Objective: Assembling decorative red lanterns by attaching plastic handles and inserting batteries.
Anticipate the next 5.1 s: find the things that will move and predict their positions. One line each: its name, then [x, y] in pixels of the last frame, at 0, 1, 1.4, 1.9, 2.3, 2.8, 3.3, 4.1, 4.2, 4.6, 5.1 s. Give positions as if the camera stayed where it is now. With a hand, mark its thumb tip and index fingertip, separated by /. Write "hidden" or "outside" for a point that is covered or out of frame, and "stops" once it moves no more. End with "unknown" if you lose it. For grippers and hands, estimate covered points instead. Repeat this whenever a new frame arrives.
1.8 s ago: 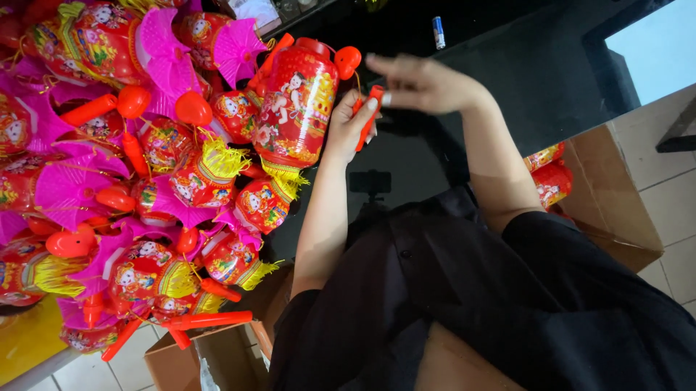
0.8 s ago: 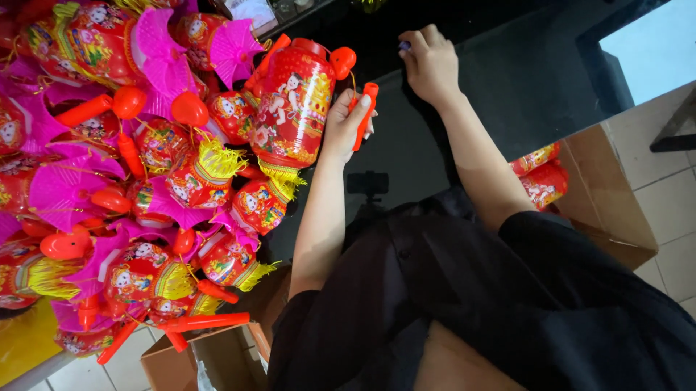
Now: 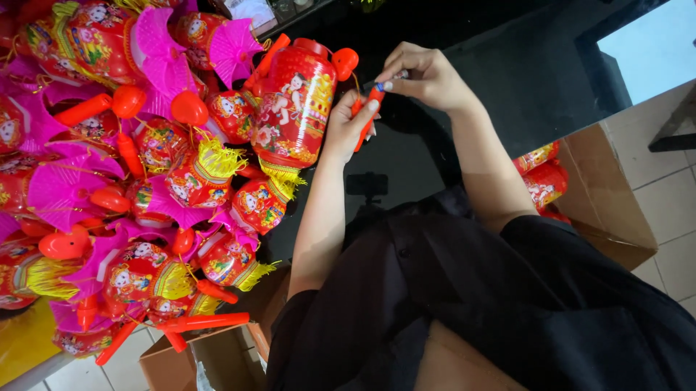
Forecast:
red plastic tube handle: [368, 117] [369, 111] [404, 95] [391, 121] [385, 124] [387, 123] [389, 116] stops
blue and white battery: [386, 83] [363, 84] [400, 75] [378, 107] [370, 113] hidden hidden hidden hidden hidden hidden
left hand: [376, 104]/[369, 110] [359, 94]/[367, 98] [381, 108]/[382, 96] [368, 105]/[364, 93] [353, 97]/[353, 88] [375, 103]/[365, 87] stops
right hand: [383, 86]/[379, 80] [363, 117]/[368, 85] [402, 97]/[403, 75] [385, 130]/[384, 110] [380, 132]/[379, 109] [376, 127]/[383, 109] [383, 122]/[389, 105] [381, 126]/[389, 107] stops

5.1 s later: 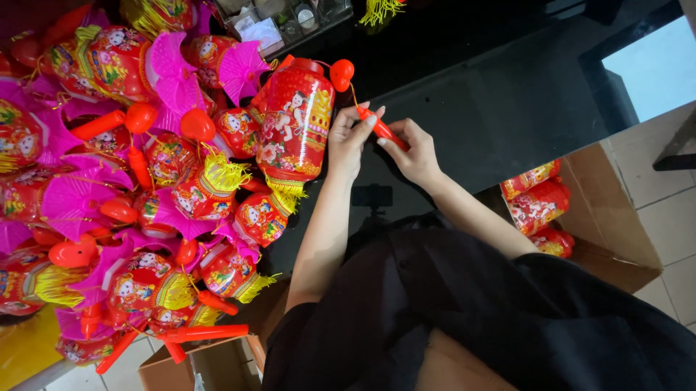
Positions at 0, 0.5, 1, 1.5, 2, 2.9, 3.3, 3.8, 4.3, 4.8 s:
red printed cylindrical lantern with yellow tassel: [296, 122] [294, 121] [295, 121] [298, 123] [296, 122] [303, 127] [304, 127] [303, 126] [305, 126] [323, 132]
red plastic tube handle: [387, 133] [387, 134] [387, 134] [386, 133] [385, 133] [393, 141] [392, 140] [392, 139] [392, 134] [402, 131]
left hand: [372, 120]/[367, 104] [376, 123]/[367, 107] [378, 123]/[369, 108] [383, 129]/[376, 106] [382, 127]/[375, 117] [384, 130]/[384, 112] [383, 127]/[384, 112] [383, 127]/[385, 113] [382, 154]/[359, 119] [349, 148]/[282, 109]
right hand: [382, 138]/[388, 129] [380, 145]/[390, 130] [379, 145]/[388, 125] [388, 141]/[385, 132] [386, 141]/[383, 133] [396, 128]/[384, 144] [396, 127]/[384, 147] [395, 128]/[383, 148] [398, 125]/[384, 144] [403, 123]/[384, 117]

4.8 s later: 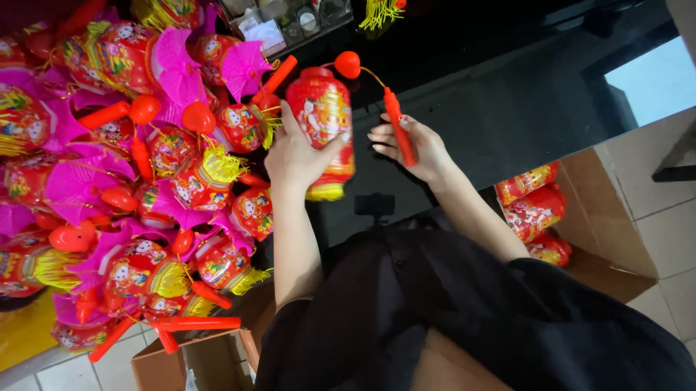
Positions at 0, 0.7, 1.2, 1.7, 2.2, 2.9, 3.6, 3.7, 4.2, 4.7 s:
red printed cylindrical lantern with yellow tassel: [321, 128] [357, 164] [355, 157] [347, 150] [377, 179] [348, 159] [353, 138] stops
red plastic tube handle: [399, 130] [415, 151] [411, 143] [406, 136] [436, 147] [404, 139] [397, 128] stops
left hand: [346, 144]/[282, 106] [316, 147]/[355, 149] [309, 153]/[348, 149] [333, 191]/[324, 136] [356, 199]/[323, 138] [366, 190]/[331, 134] [317, 139]/[345, 131] [318, 141]/[343, 130] [317, 144]/[310, 122] [323, 159]/[323, 135]
right hand: [400, 123]/[382, 117] [418, 134]/[402, 138] [415, 131]/[395, 129] [411, 132]/[391, 113] [426, 166]/[426, 137] [395, 158]/[402, 118] [401, 115]/[386, 114] stops

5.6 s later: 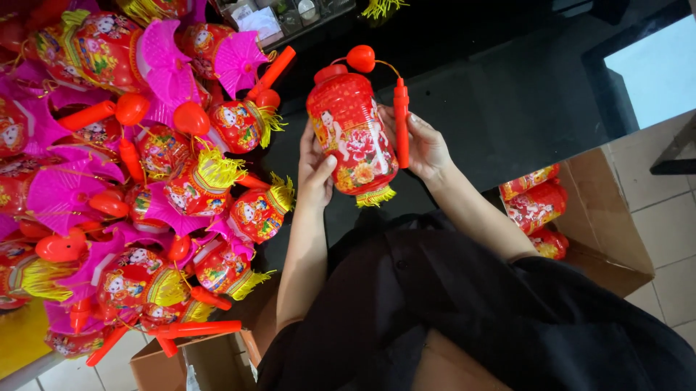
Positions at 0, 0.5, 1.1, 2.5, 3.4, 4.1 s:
left hand: [333, 160]/[312, 120] [333, 156]/[312, 119] [333, 165]/[308, 121] [327, 158]/[335, 131] [332, 163]/[322, 127] [322, 158]/[326, 127]

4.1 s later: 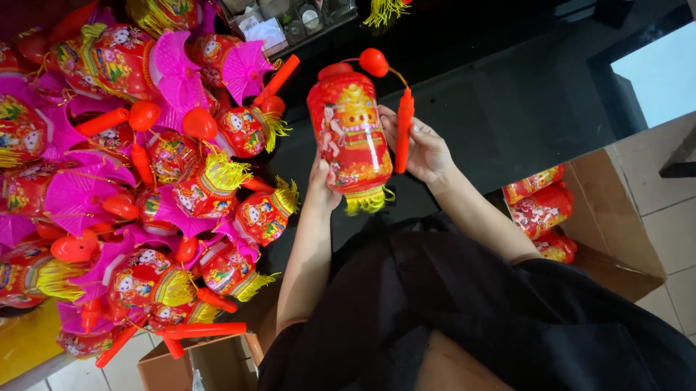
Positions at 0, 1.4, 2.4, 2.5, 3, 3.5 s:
red printed cylindrical lantern with yellow tassel: [349, 133] [332, 126] [329, 133] [318, 131] [294, 124] [294, 124]
red plastic tube handle: [403, 133] [398, 124] [398, 139] [395, 138] [383, 131] [382, 130]
left hand: [326, 161]/[329, 132] [315, 151]/[307, 126] [401, 135]/[390, 122] [384, 124]/[385, 111] [361, 115]/[364, 105] [359, 117]/[361, 105]
right hand: [410, 124]/[393, 115] [407, 118]/[383, 104] [402, 150]/[397, 130] [399, 148]/[393, 128] [399, 144]/[399, 148] [401, 138]/[409, 149]

